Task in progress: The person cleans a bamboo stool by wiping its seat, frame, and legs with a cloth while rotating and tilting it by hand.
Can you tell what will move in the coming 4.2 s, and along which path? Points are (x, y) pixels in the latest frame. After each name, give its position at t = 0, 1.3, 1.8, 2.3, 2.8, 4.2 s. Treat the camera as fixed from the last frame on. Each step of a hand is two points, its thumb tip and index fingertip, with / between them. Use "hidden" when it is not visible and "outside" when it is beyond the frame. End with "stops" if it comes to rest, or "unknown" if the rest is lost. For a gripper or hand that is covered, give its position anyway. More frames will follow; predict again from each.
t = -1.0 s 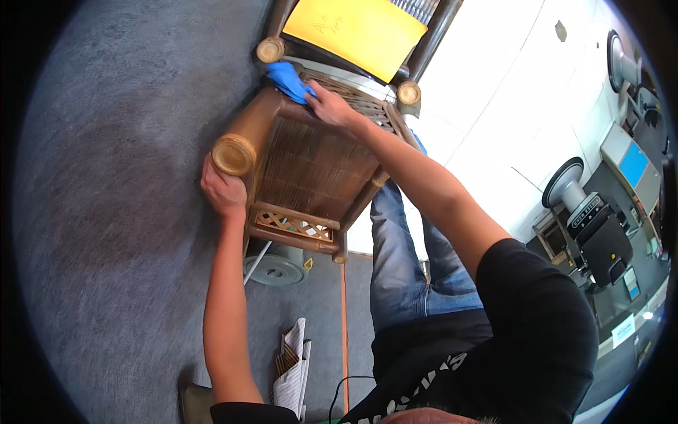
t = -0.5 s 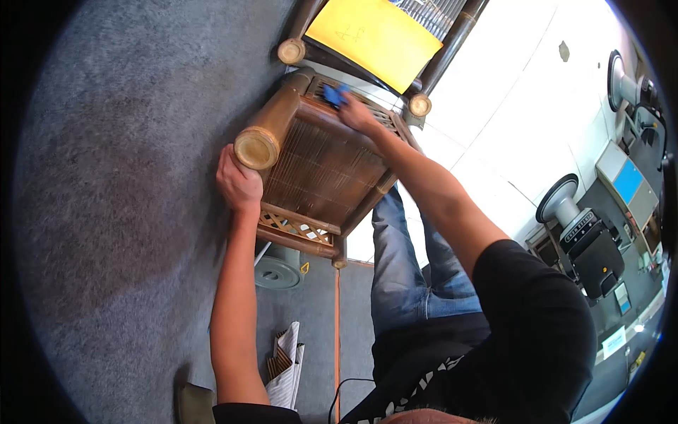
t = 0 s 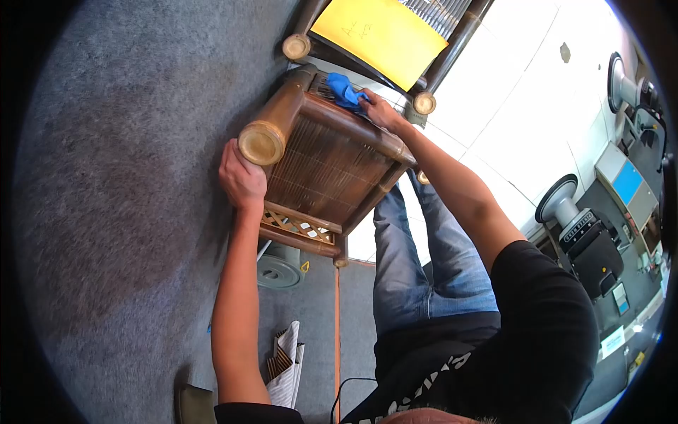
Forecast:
blue cloth: (344, 91) (293, 77) (273, 74) (271, 82) (264, 97) (390, 147)
bamboo stool with lattice sides: (328, 172) (322, 154) (330, 168) (317, 182) (316, 189) (326, 181)
right hand: (356, 98)/(355, 94) (306, 93)/(311, 78) (280, 79)/(278, 74) (293, 55)/(269, 67) (283, 91)/(281, 70) (405, 168)/(403, 156)

